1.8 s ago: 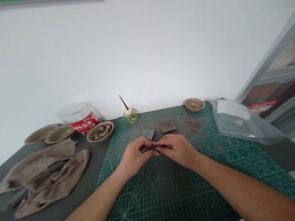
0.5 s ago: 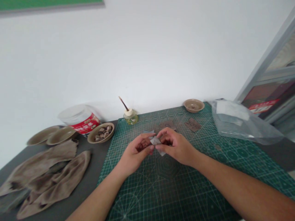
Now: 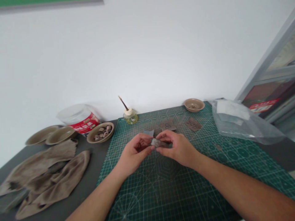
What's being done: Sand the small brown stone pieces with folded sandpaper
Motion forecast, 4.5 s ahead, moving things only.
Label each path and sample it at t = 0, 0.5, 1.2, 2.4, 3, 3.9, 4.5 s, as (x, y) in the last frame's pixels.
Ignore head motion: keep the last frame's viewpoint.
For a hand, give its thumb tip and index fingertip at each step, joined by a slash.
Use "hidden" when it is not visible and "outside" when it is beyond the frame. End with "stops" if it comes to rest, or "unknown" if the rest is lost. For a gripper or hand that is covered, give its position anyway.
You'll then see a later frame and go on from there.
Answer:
gray sandpaper piece: (158, 143) (165, 137) (155, 142) (156, 141) (165, 138) (152, 146) (157, 138)
left hand: (154, 147)/(152, 141) (151, 141)/(150, 138) (155, 145)/(153, 143) (149, 145)/(148, 143) (151, 145)/(149, 138) (152, 146)/(151, 148) (150, 143)/(146, 144)
right hand: (158, 151)/(156, 140) (163, 140)/(162, 139) (159, 147)/(150, 139) (157, 148)/(150, 141) (163, 140)/(159, 136) (159, 148)/(148, 141) (160, 144)/(153, 135)

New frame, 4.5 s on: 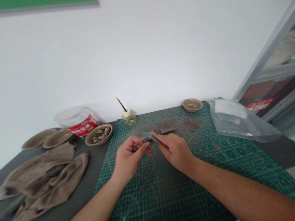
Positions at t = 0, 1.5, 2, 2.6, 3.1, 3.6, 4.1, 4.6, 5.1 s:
gray sandpaper piece: (156, 139) (159, 140) (157, 168) stops
small dark brown stone: (147, 141) (145, 140) (152, 147) hidden hidden hidden hidden hidden hidden
left hand: (149, 144)/(145, 145) (146, 144)/(140, 143) (151, 151)/(151, 149) (153, 164)/(157, 162) (154, 164)/(152, 165) (150, 167)/(153, 166) stops
right hand: (160, 145)/(152, 136) (159, 143)/(155, 140) (154, 152)/(151, 144) (162, 167)/(162, 166) (163, 169)/(163, 169) (165, 173)/(165, 175) (162, 169)/(163, 169) (168, 172)/(168, 173) (164, 172)/(165, 173)

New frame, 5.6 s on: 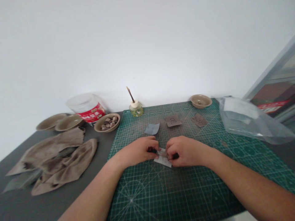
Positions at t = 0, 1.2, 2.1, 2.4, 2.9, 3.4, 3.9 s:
gray sandpaper piece: (163, 158) (163, 158) (165, 157) (161, 150) (146, 137) (127, 142) (128, 134)
left hand: (157, 157)/(159, 157) (157, 156)/(158, 156) (159, 158)/(160, 155) (155, 158)/(160, 154) (144, 145)/(144, 145) (130, 144)/(128, 138) (127, 139)/(130, 132)
right hand: (170, 163)/(170, 164) (170, 160)/(171, 160) (173, 130)/(174, 129) (175, 126)/(176, 124) (176, 131)/(173, 122) (175, 151)/(171, 145) (174, 151)/(169, 148)

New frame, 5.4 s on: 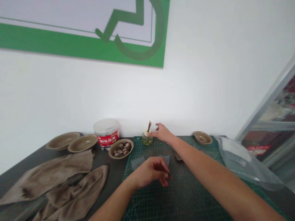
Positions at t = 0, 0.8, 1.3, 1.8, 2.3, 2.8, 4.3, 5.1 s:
small dark brown stone: (166, 175) hidden hidden (171, 156) (175, 158) (174, 159) (170, 179) (169, 177)
bunch of thin wooden reed sticks: (149, 126) (151, 124) (177, 126) (184, 151) (184, 152) (184, 154) (158, 128) (154, 122)
left hand: (169, 177)/(168, 172) (169, 169)/(169, 166) (169, 166)/(167, 159) (165, 160)/(162, 153) (168, 163)/(165, 156) (167, 165)/(164, 157) (172, 189)/(174, 179) (170, 186)/(173, 178)
right hand: (148, 135)/(156, 124) (147, 126)/(149, 127) (179, 122)/(177, 124) (191, 147)/(186, 147) (190, 148)/(186, 147) (190, 149)/(186, 149) (157, 127)/(156, 128) (150, 122)/(152, 124)

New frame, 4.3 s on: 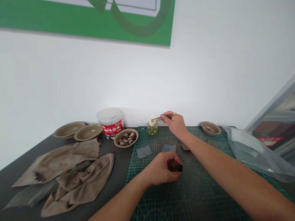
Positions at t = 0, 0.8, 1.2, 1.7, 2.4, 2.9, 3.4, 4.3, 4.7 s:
small dark brown stone: (180, 168) (179, 166) (173, 155) (163, 152) hidden hidden hidden hidden (207, 127)
bunch of thin wooden reed sticks: (164, 117) (159, 111) (154, 115) stops
left hand: (180, 178)/(182, 168) (178, 175)/(181, 167) (174, 160)/(174, 154) (169, 156)/(169, 151) (173, 155)/(172, 151) (173, 158)/(173, 153) (173, 159)/(174, 153) (172, 177)/(185, 169) (172, 177)/(177, 176)
right hand: (162, 116)/(162, 118) (155, 111)/(156, 113) (152, 121)/(158, 115) (165, 155)/(167, 149) (207, 126)/(207, 125) (205, 128)/(209, 128) (204, 126)/(208, 127) (124, 142)/(123, 136) (125, 139)/(126, 135)

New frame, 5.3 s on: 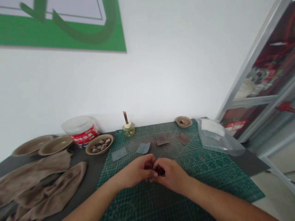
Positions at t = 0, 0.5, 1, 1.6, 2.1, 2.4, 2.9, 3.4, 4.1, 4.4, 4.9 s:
small brown stone: (153, 174) (151, 164) (150, 155) (150, 148) (150, 150) (149, 151) (149, 152) (150, 150) (150, 150) (150, 150) (148, 148)
worn brown sandpaper piece: (183, 139) (180, 137) (177, 134) (162, 142) (153, 148) (154, 153) (154, 154) (154, 152) (154, 151) (154, 150) (153, 144)
left hand: (156, 174)/(155, 170) (146, 169)/(145, 170) (153, 158)/(151, 154) (152, 148)/(151, 146) (151, 152)/(150, 152) (151, 151)/(147, 155) (151, 151)/(149, 154) (151, 151)/(150, 152) (152, 152)/(151, 154) (152, 152)/(150, 154) (149, 151)/(147, 146)
right hand: (151, 182)/(154, 175) (180, 145)/(180, 137) (177, 134)/(178, 136) (161, 145)/(162, 145) (156, 152)/(149, 146) (157, 155)/(148, 146) (159, 156)/(149, 145) (158, 155)/(149, 144) (158, 156)/(150, 143) (157, 157)/(149, 143) (160, 151)/(153, 141)

